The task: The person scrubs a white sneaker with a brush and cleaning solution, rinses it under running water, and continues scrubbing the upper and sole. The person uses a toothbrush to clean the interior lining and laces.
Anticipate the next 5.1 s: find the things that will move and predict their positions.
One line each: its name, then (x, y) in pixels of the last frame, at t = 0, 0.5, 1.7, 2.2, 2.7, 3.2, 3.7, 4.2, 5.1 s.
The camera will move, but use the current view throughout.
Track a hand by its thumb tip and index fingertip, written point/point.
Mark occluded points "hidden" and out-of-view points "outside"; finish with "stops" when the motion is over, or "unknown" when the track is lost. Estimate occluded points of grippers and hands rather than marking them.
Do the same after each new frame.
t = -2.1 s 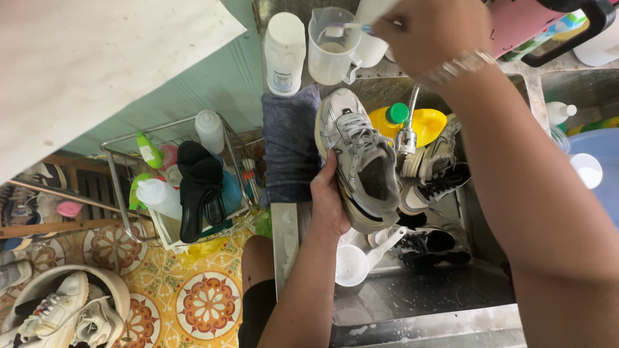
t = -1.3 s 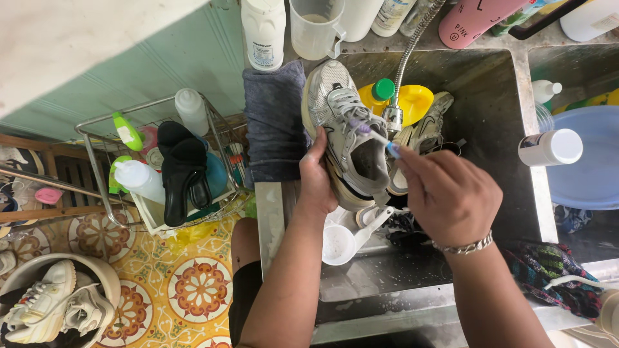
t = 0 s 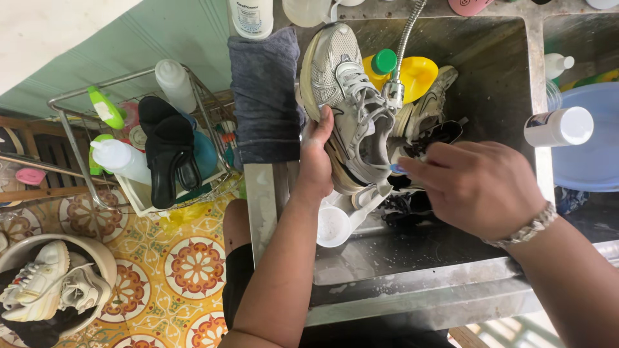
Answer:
white and silver sneaker: (346, 108) (350, 103) (363, 104) (361, 103) (362, 105) (356, 109) (358, 102) (345, 98) (344, 103)
purple and blue toothbrush: (397, 169) (401, 165) (415, 170) (413, 161) (419, 153) (410, 176) (415, 180) (409, 164) (419, 184)
left hand: (323, 107)/(338, 98) (332, 109)/(340, 96) (353, 117)/(351, 100) (348, 116)/(351, 104) (348, 116)/(352, 103) (343, 113)/(348, 101) (345, 119)/(348, 105) (326, 114)/(329, 96) (318, 103)/(339, 93)
right hand: (423, 168)/(400, 163) (428, 168)/(408, 160) (445, 168)/(422, 160) (430, 165)/(424, 165) (442, 163)/(429, 162) (434, 172)/(426, 173) (440, 197)/(422, 184) (423, 176)/(420, 163) (428, 191)/(428, 176)

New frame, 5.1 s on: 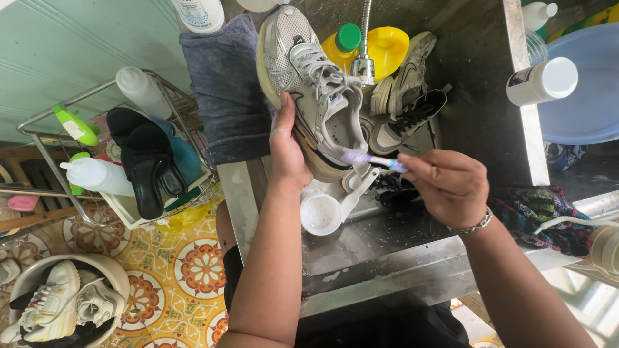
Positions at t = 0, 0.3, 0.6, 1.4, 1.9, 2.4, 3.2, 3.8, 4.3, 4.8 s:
white and silver sneaker: (309, 92) (313, 97) (315, 98) (328, 97) (324, 90) (321, 89) (328, 94) (320, 87) (307, 92) (313, 100)
purple and blue toothbrush: (397, 165) (411, 159) (405, 160) (382, 149) (383, 150) (377, 140) (378, 162) (380, 167) (423, 159) (404, 179)
left hand: (281, 96)/(305, 82) (284, 95)/(307, 82) (291, 97)/(303, 86) (301, 102)/(317, 90) (305, 107)/(313, 93) (305, 108)/(308, 91) (311, 108)/(315, 93) (298, 108)/(302, 90) (275, 97)/(306, 82) (282, 97)/(315, 84)
right hand: (407, 170)/(404, 156) (410, 164)/(410, 151) (405, 164)/(402, 152) (408, 163)/(394, 149) (396, 159)/(397, 153) (391, 152)/(392, 153) (400, 164)/(386, 152) (391, 175)/(385, 164) (428, 168)/(425, 153) (403, 182)/(409, 174)

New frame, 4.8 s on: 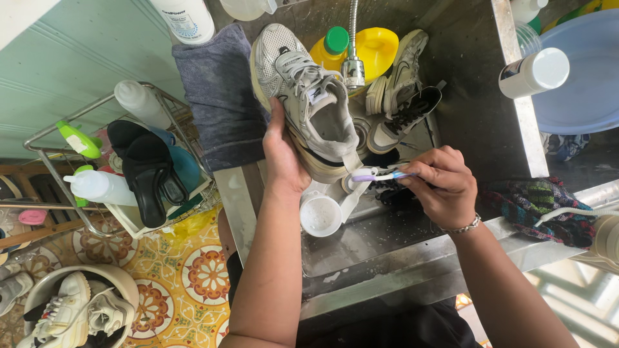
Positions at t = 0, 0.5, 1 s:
purple and blue toothbrush: (399, 175) (387, 157) (398, 153)
left hand: (272, 100)/(304, 85) (279, 100)/(316, 89) (275, 99)/(310, 86)
right hand: (398, 178)/(402, 170) (386, 161)/(388, 150) (398, 162)/(395, 150)

